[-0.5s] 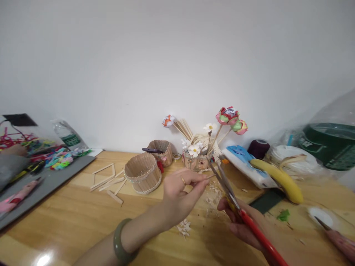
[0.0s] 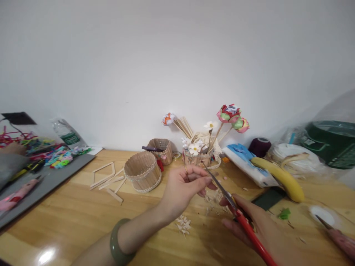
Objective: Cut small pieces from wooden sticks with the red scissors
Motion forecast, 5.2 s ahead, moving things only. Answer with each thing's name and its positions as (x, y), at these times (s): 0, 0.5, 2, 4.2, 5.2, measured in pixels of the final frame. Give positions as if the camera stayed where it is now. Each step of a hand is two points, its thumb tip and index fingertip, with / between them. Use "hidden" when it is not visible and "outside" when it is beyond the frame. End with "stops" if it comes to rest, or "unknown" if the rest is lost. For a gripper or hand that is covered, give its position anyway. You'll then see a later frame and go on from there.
red and yellow handled scissors: (235, 208) hidden (233, 209) (239, 223) (262, 217)
left hand: (215, 179)/(208, 179) (218, 183)/(212, 182) (215, 187)/(210, 187) (197, 200)/(196, 201) (204, 177)/(210, 181)

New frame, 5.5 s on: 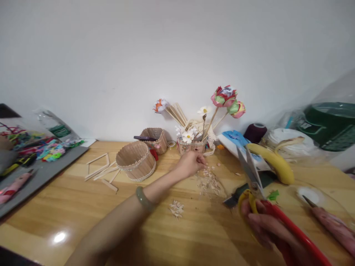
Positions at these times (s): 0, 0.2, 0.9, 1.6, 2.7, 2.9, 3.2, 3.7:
red and yellow handled scissors: (260, 197) (245, 181) (233, 182) (229, 185) (231, 183) (231, 182) (216, 184) (210, 188)
thin wooden stick: (206, 166) (214, 175) (205, 181) (206, 185) (207, 194) (206, 191) (192, 164) (195, 164)
left hand: (205, 168)/(207, 166) (211, 175)/(212, 171) (203, 185)/(206, 177) (205, 188)/(206, 186) (205, 194)/(206, 193) (205, 190)/(204, 189) (193, 163)/(191, 164) (194, 163)/(191, 163)
right hand: (242, 202)/(242, 212) (221, 191)/(223, 193) (204, 185)/(211, 185) (208, 190)/(212, 191) (208, 196)/(212, 197) (207, 193)/(212, 193) (203, 194)/(206, 195) (195, 198)/(203, 203)

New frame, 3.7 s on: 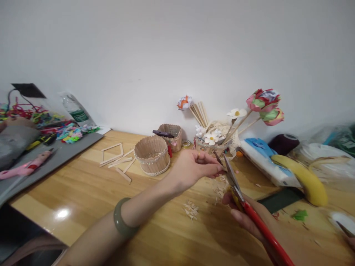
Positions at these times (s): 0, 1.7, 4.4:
right hand: (224, 206)/(229, 212) (223, 202)/(232, 218) (223, 210)/(237, 222)

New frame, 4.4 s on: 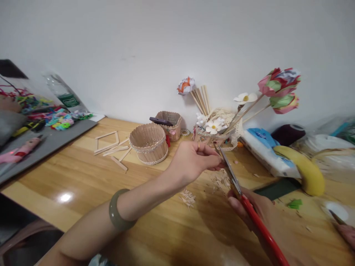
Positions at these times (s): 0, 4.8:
left hand: (224, 160)/(224, 160) (184, 156)/(185, 157)

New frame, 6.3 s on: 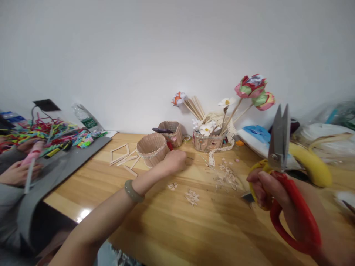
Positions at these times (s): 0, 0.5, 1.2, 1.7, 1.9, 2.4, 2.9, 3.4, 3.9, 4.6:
red and yellow handled scissors: (277, 168) (292, 164) (248, 180) (247, 179) (248, 180) (248, 181) (248, 182) (248, 181) (247, 181) (243, 176)
thin wooden stick: hidden (225, 161) (232, 159) (234, 161) (234, 161) (234, 161) (232, 161) (229, 161) (226, 160) (224, 150)
left hand: (188, 164)/(184, 166) (220, 162)/(221, 163) (236, 160)/(227, 156) (241, 162)/(230, 160) (245, 160)/(231, 160) (245, 161)/(229, 161) (241, 163)/(228, 161) (234, 164)/(228, 161) (228, 161)/(227, 161) (225, 150)/(220, 148)
right hand: (254, 168)/(262, 199) (261, 165)/(269, 191) (237, 188)/(230, 185) (231, 186)/(228, 184) (228, 188)/(224, 182) (228, 189)/(223, 184) (237, 190)/(239, 198) (239, 189)/(244, 198) (232, 187)/(246, 197) (238, 185)/(229, 187)

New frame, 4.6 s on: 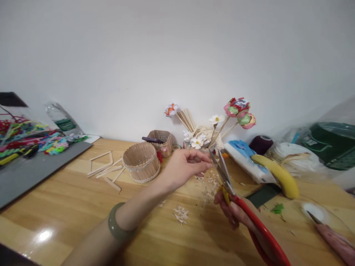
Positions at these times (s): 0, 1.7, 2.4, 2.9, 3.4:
left hand: (215, 167)/(211, 164) (218, 172)/(216, 170) (217, 169)/(197, 156) (217, 170)/(196, 154) (213, 168)/(199, 153)

